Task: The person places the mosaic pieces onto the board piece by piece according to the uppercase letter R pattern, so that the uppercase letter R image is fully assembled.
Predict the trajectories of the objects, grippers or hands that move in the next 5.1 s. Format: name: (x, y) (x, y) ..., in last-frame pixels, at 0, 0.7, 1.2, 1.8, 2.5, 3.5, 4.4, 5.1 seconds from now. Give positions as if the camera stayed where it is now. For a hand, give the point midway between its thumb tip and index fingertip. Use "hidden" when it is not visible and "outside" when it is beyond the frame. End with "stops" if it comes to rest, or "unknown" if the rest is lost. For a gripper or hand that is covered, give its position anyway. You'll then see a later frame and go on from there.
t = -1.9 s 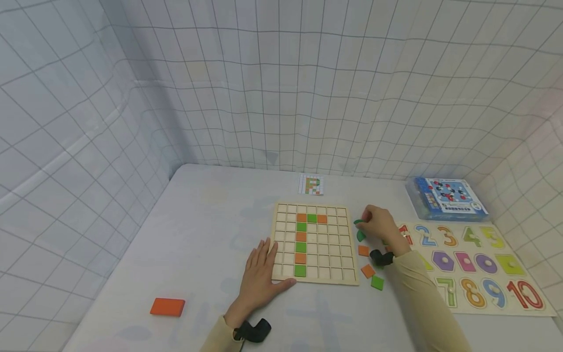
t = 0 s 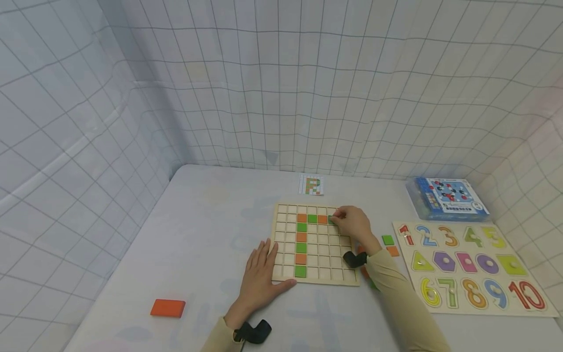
right hand: (323, 219) (324, 221) (325, 223) (338, 215) (368, 217) (375, 235) stops

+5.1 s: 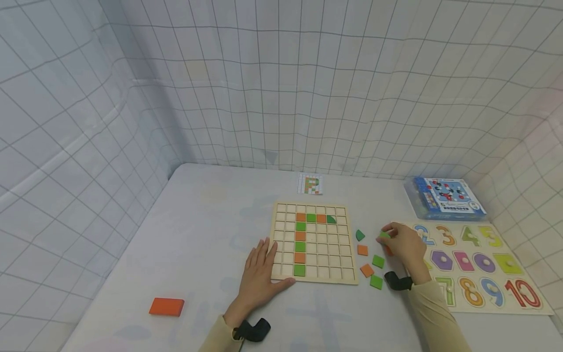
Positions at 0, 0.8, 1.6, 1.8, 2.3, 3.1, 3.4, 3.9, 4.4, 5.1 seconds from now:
light green square tile: (384, 236) (376, 234) (340, 222) (336, 226) (332, 226) stops
right hand: (372, 236) (365, 233) (330, 224) (327, 226) (322, 227) (323, 227) (323, 228) (323, 229) (327, 223) (346, 221)

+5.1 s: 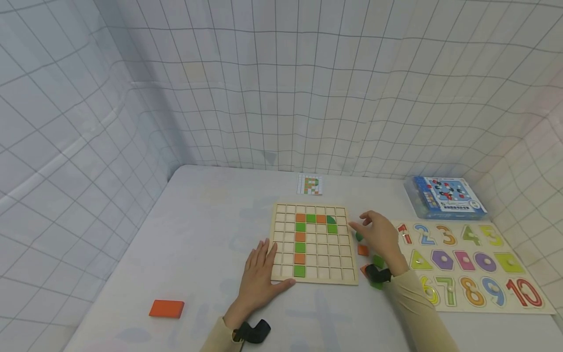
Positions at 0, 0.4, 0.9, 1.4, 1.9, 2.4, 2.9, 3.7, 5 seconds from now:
dark green quarter-circle tile: (359, 237) (359, 237) (359, 238) (361, 237) (362, 236) (362, 236) (362, 238) (358, 236) (332, 237)
right hand: (345, 222) (350, 229) (350, 231) (353, 237) (353, 239) (354, 239) (353, 238) (352, 236) (322, 236)

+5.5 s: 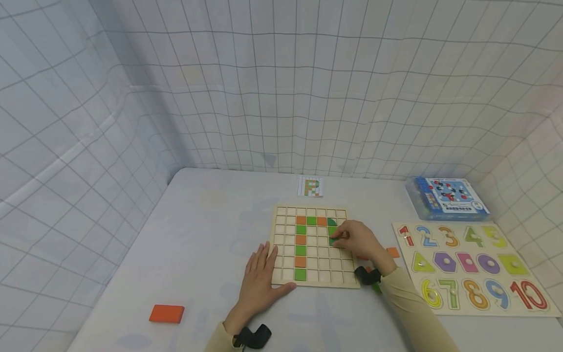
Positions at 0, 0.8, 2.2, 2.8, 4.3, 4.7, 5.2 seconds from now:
orange square tile: hidden hidden (364, 253) (366, 253) (325, 239) stops
right hand: (323, 242) (328, 235) (352, 253) (355, 255) (316, 238) stops

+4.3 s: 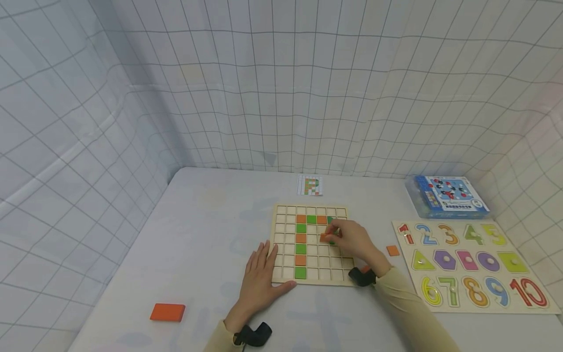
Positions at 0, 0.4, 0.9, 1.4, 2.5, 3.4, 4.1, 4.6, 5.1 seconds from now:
right hand: (316, 237) (314, 237) (314, 239) (314, 239) (341, 225) (363, 250) (366, 262) stops

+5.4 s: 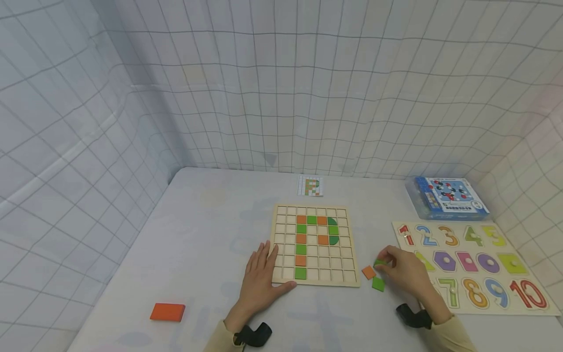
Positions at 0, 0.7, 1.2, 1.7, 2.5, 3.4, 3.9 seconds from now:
light green square tile: (380, 262) (341, 238) (316, 235) (312, 238) stops
right hand: (368, 264) (331, 240) (308, 235) (304, 237) (304, 238) (304, 240) (312, 234)

